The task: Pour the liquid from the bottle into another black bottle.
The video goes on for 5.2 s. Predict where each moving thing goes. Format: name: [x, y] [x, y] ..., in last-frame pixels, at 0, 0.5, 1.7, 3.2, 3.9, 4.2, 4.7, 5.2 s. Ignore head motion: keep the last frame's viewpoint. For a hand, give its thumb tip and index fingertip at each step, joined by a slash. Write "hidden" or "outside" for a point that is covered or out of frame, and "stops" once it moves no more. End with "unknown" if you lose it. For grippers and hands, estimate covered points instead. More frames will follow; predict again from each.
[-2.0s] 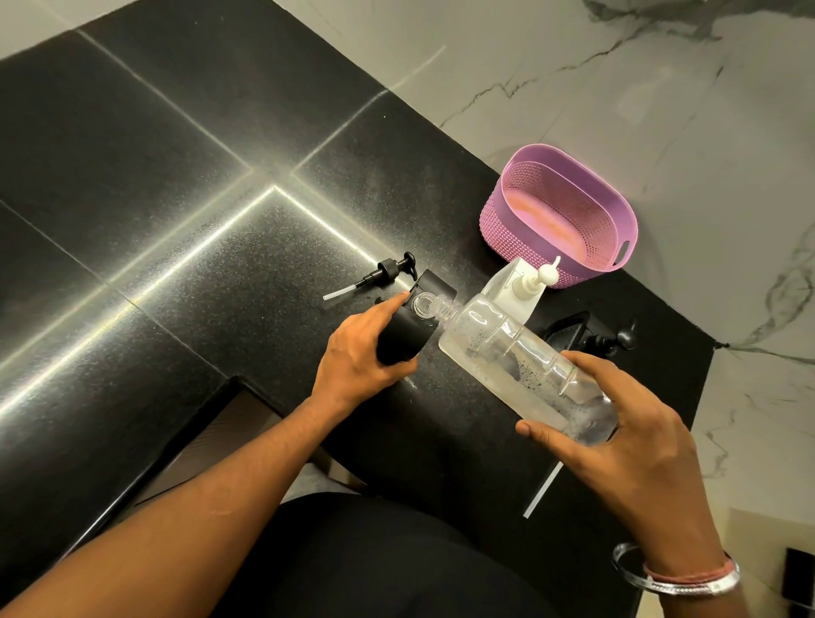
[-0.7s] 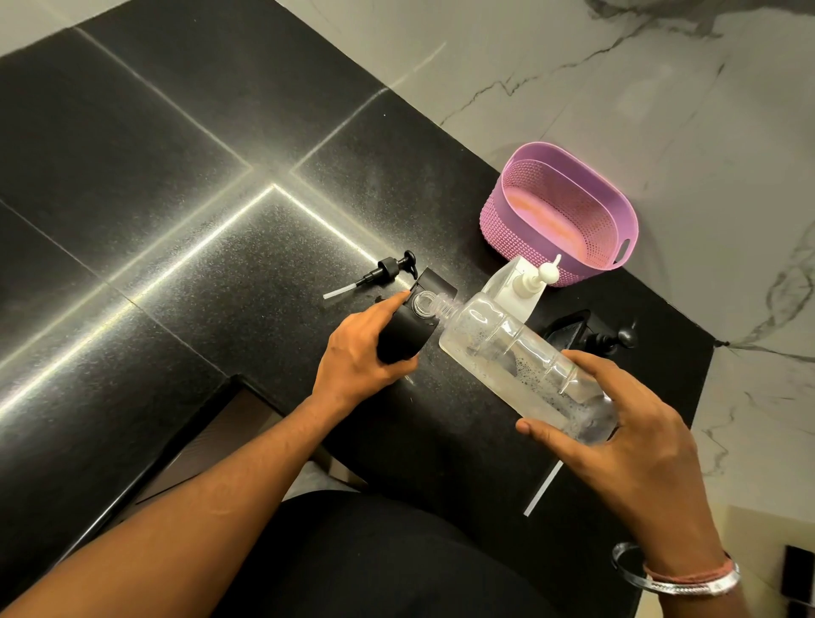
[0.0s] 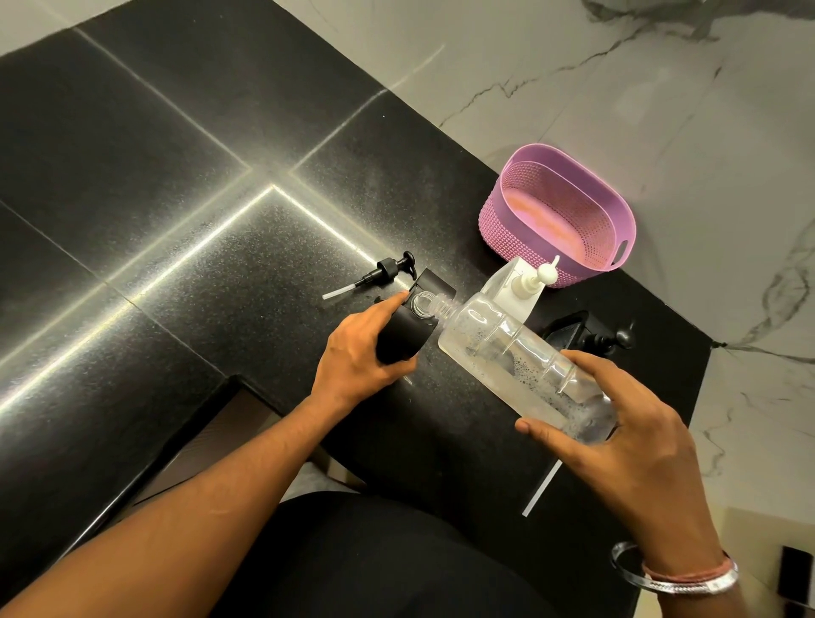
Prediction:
left hand: [414, 356]/[400, 293] [414, 356]/[401, 293] [413, 356]/[400, 294] [422, 351]/[405, 289] [426, 353]/[406, 289] [433, 358]/[404, 290] stops

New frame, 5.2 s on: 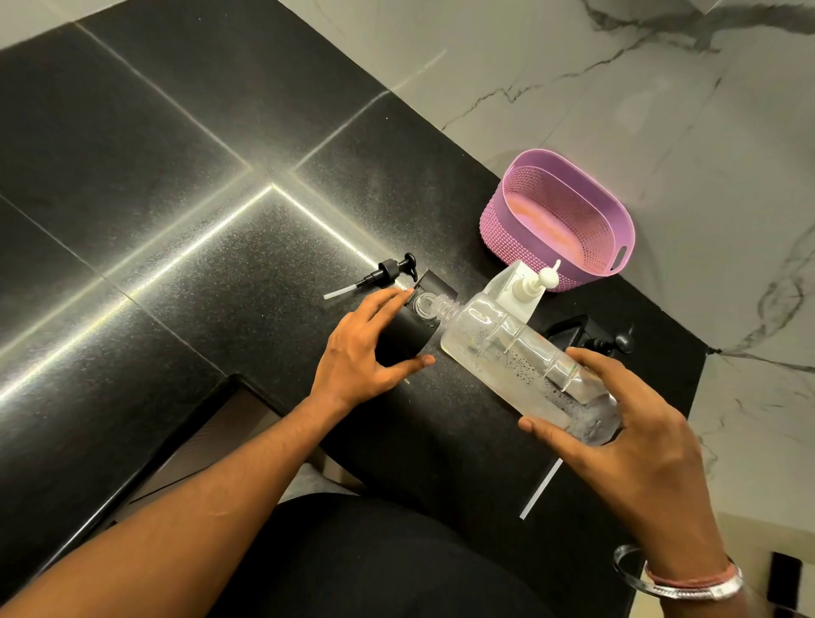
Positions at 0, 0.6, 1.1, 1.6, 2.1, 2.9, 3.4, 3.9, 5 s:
right hand: [529, 433]/[570, 359] [529, 433]/[574, 354] [529, 434]/[576, 353] [527, 433]/[576, 352] [529, 433]/[577, 352] [531, 432]/[579, 350] [531, 431]/[580, 349] [532, 431]/[580, 349] [535, 427]/[583, 343]

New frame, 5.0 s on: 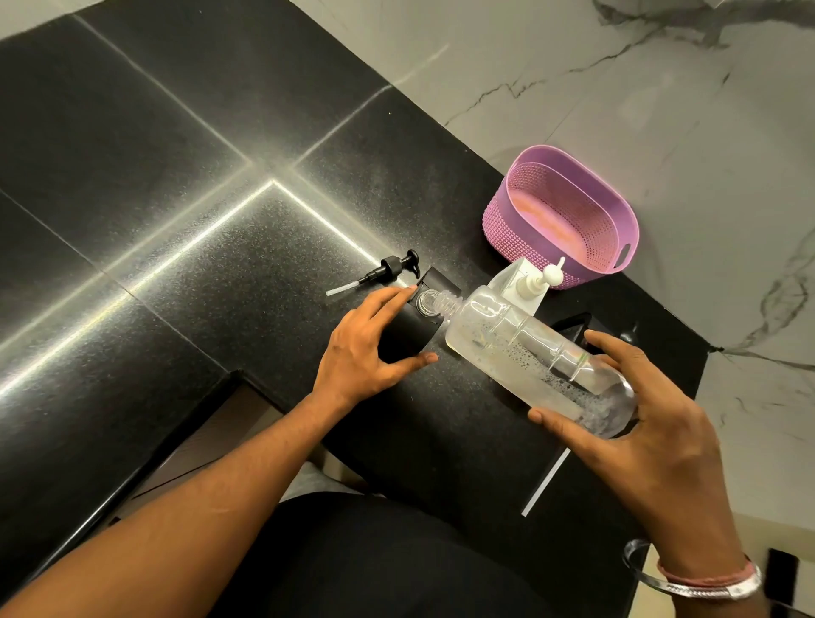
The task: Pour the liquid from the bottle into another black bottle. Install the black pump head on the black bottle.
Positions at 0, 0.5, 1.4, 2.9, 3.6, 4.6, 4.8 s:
black pump head with short tube: [388, 268] [388, 268] [388, 268] [398, 274] [458, 235] [451, 252] [447, 258]
left hand: [436, 357]/[410, 287] [438, 355]/[411, 286] [434, 351]/[413, 289] [383, 283]/[395, 269] [462, 255]/[476, 192] [443, 269]/[475, 212] [446, 278]/[471, 219]
right hand: [540, 425]/[589, 340] [534, 428]/[576, 351] [477, 382]/[531, 370] [382, 312]/[439, 287] [393, 304]/[449, 274] [394, 304]/[439, 272] [398, 307]/[439, 271]

